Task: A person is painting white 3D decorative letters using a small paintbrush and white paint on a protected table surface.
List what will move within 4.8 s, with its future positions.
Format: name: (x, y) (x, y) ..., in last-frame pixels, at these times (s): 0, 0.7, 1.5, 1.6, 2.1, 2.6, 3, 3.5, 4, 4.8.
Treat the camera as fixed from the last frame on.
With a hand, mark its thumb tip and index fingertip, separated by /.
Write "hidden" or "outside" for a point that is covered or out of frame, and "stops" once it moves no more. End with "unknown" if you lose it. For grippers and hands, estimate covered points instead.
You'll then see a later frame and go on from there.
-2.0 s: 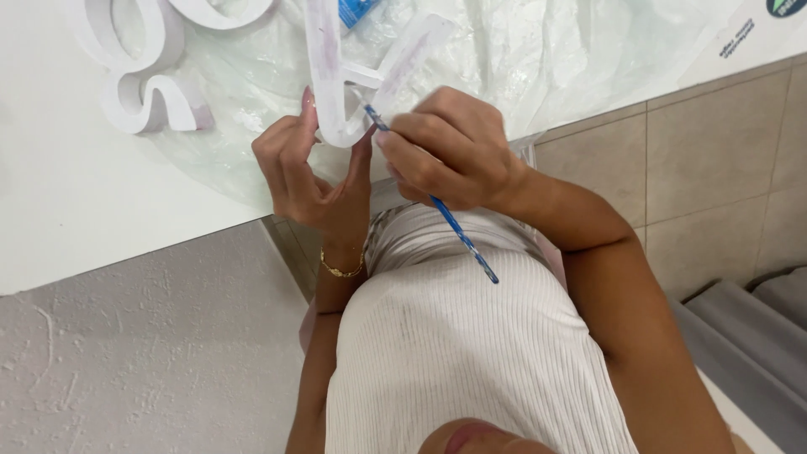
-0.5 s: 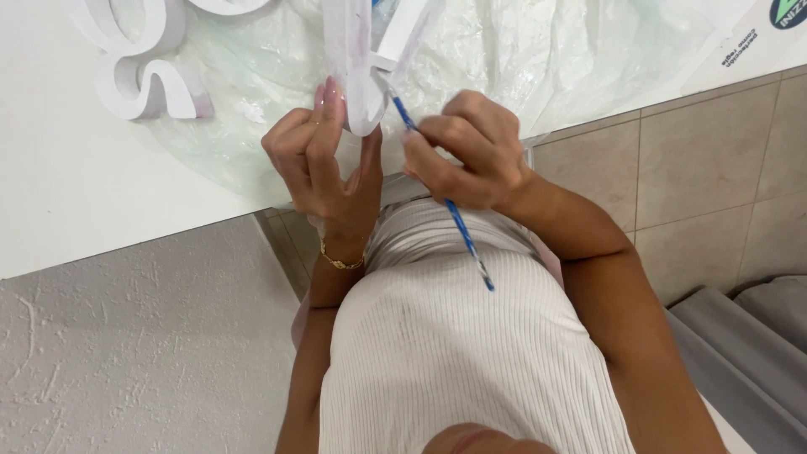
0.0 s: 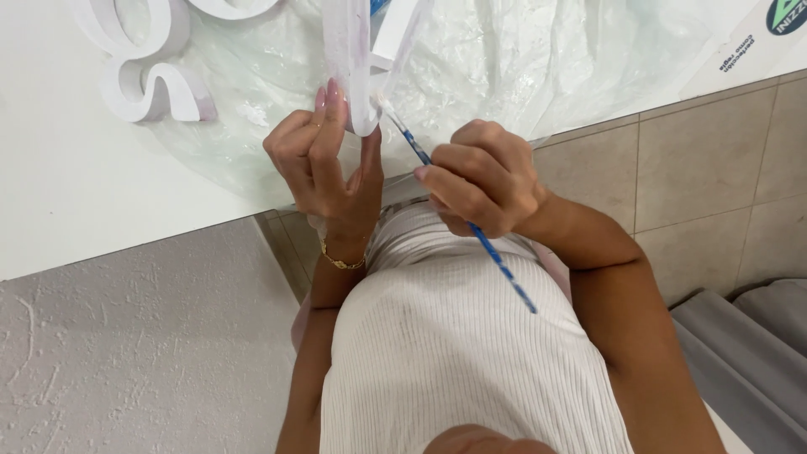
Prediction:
white 3D letter A: (372, 58) (370, 59) (364, 60) (367, 60) (371, 62) (372, 68) (370, 79) (376, 86) (384, 93) (421, 100)
thin blue paintbrush with paint flecks: (455, 202) (441, 192) (451, 190) (433, 181) (451, 173) (461, 187) (508, 171) (432, 223) (520, 148) (725, 27)
left hand: (360, 103)/(338, 99) (363, 108)/(337, 100) (361, 113)/(332, 103) (363, 110)/(334, 102) (366, 113)/(339, 105) (370, 117)/(338, 112) (371, 119)/(313, 103) (380, 127)/(321, 106) (381, 127)/(328, 108) (410, 132)/(366, 93)
right hand: (451, 160)/(429, 170) (430, 159)/(414, 164) (461, 156)/(427, 166) (435, 149)/(407, 158) (451, 183)/(422, 148) (456, 174)/(434, 162) (560, 188)/(473, 183) (401, 208)/(408, 205) (462, 128)/(451, 135) (787, 48)/(728, 32)

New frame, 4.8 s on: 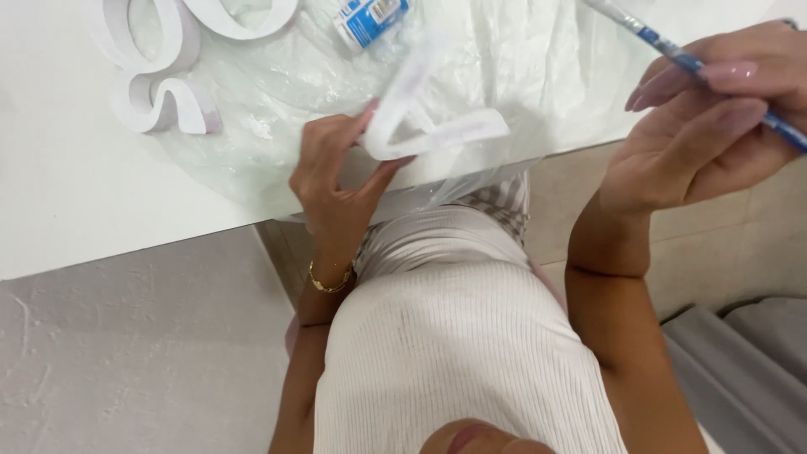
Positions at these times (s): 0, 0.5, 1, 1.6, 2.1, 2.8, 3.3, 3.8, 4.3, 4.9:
white 3D letter A: (420, 117) (426, 96) stops
thin blue paintbrush with paint flecks: (700, 71) outside outside (472, 138) (527, 82) (545, 15) (512, 48) (504, 62) (532, 30) (552, 23)
small white paint bottle cap: hidden outside outside (374, 57) (325, 88) (320, 96) stops
left hand: (408, 147)/(367, 109) (361, 74)/(331, 24) unknown
right hand: (753, 94)/(703, 74) outside outside (449, 108)/(435, 111) (523, 69)/(518, 70) (517, 20)/(523, 20) (484, 58)/(486, 57) (478, 61)/(469, 67) (504, 30)/(495, 38) (525, 19)/(512, 30)

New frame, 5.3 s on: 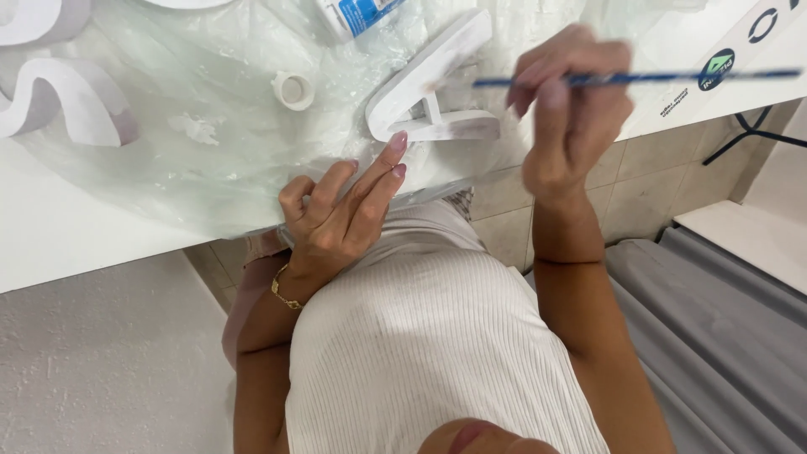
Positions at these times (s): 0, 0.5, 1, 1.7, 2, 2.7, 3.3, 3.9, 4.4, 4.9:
thin blue paintbrush with paint flecks: (612, 79) (637, 48) (604, 4) (602, 32) (605, 42) (633, 26) (616, 69) (537, 86) (538, 97) (618, 88)
left hand: (395, 152)/(391, 173) (381, 163)/(391, 171) (373, 166)/(391, 169) (372, 160)/(391, 169) stops
right hand: (567, 69)/(538, 74) (620, 33)/(589, 34) outside (585, 31)/(550, 30) (573, 36)/(544, 46) (618, 24)/(574, 22) (521, 75)/(502, 79) (485, 91)/(459, 94) (491, 99)/(466, 101) (565, 78)/(534, 84)

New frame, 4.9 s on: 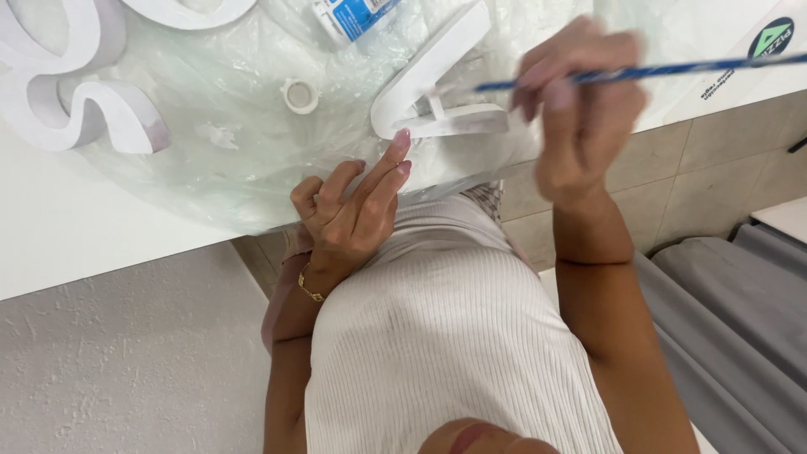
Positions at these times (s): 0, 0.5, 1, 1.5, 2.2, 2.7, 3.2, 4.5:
thin blue paintbrush with paint flecks: (618, 74) (601, 56) (622, 48) (595, 7) (597, 153) (516, 195) (519, 231) (599, 157)
left hand: (381, 157)/(399, 168) (382, 158)/(399, 169) (383, 157)/(397, 168) (383, 157)/(399, 168) (381, 156)/(398, 168) (388, 176)/(405, 165) (395, 173)/(406, 165) (384, 158)/(402, 167)
right hand: (559, 68)/(530, 77) (518, 65)/(498, 74) (560, 37)/(527, 49) (611, 1)/(562, 31) (583, 124)/(535, 141) (479, 166)/(474, 161) (500, 221)/(493, 203) (572, 146)/(569, 143)

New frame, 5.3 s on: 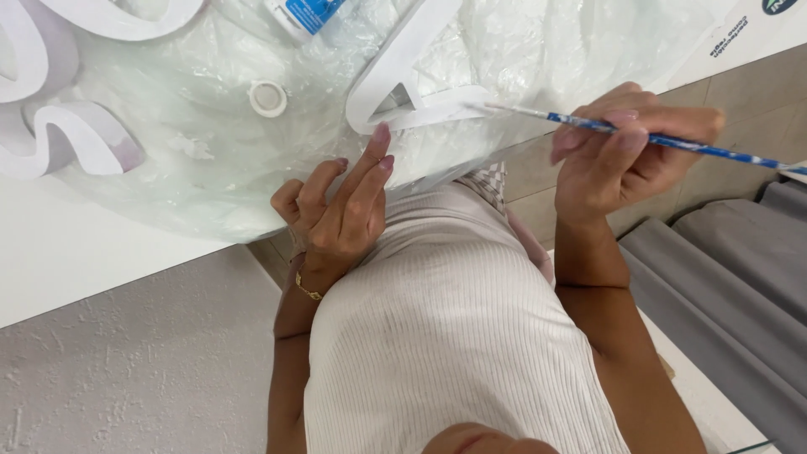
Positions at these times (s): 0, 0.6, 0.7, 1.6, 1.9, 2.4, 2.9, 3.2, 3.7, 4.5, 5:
thin blue paintbrush with paint flecks: (637, 136) (599, 136) (645, 137) (654, 151) (635, 149) (417, 206) (434, 202) (437, 203) (560, 154) (528, 195) (530, 183)
small white paint bottle cap: (267, 98) (267, 98) (267, 98) (267, 98) (267, 98) (296, 136) (305, 155) (295, 146) (260, 127) stops
left hand: (360, 161)/(382, 163) (357, 162)/(380, 164) (356, 164)/(380, 165) (375, 162)/(383, 171) (289, 153)/(224, 152) (285, 138)/(253, 143) (300, 166)/(275, 196) (294, 146)/(249, 175) (352, 189)/(331, 184) (371, 169)/(353, 164) (372, 165)/(356, 164)
right hand: (629, 122)/(623, 117) (592, 124)/(570, 121) (616, 121)/(601, 121) (649, 139)/(635, 132) (631, 137)/(623, 129) (394, 197)/(377, 193) (390, 194)/(383, 185) (424, 193)/(402, 182) (533, 144)/(524, 136) (491, 171)/(482, 169) (507, 163)/(503, 165)

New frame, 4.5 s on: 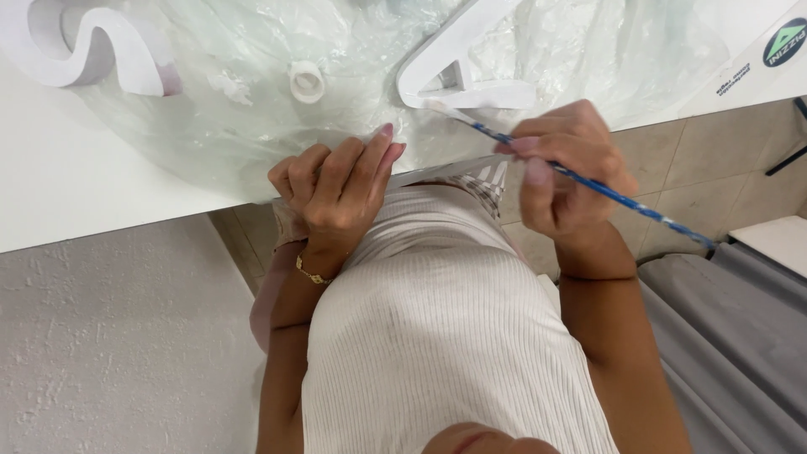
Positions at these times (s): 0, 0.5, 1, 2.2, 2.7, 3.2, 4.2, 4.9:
thin blue paintbrush with paint flecks: (567, 174) (566, 167) (669, 156) (671, 151) (659, 177) (664, 189) (624, 183) (562, 191)
left hand: (402, 143)/(386, 134) (404, 139)/(388, 135) (405, 148)/(358, 170) (388, 133)/(362, 168) (388, 133)/(362, 167) (389, 131)/(363, 166) (389, 131)/(363, 165) (399, 135)/(364, 176)
right hand: (534, 148)/(525, 146) (546, 146)/(542, 148) (630, 132)/(615, 132) (657, 135)/(640, 129) (642, 159)/(621, 149) (643, 169)/(623, 162) (597, 155)/(572, 150) (545, 168)/(529, 170)

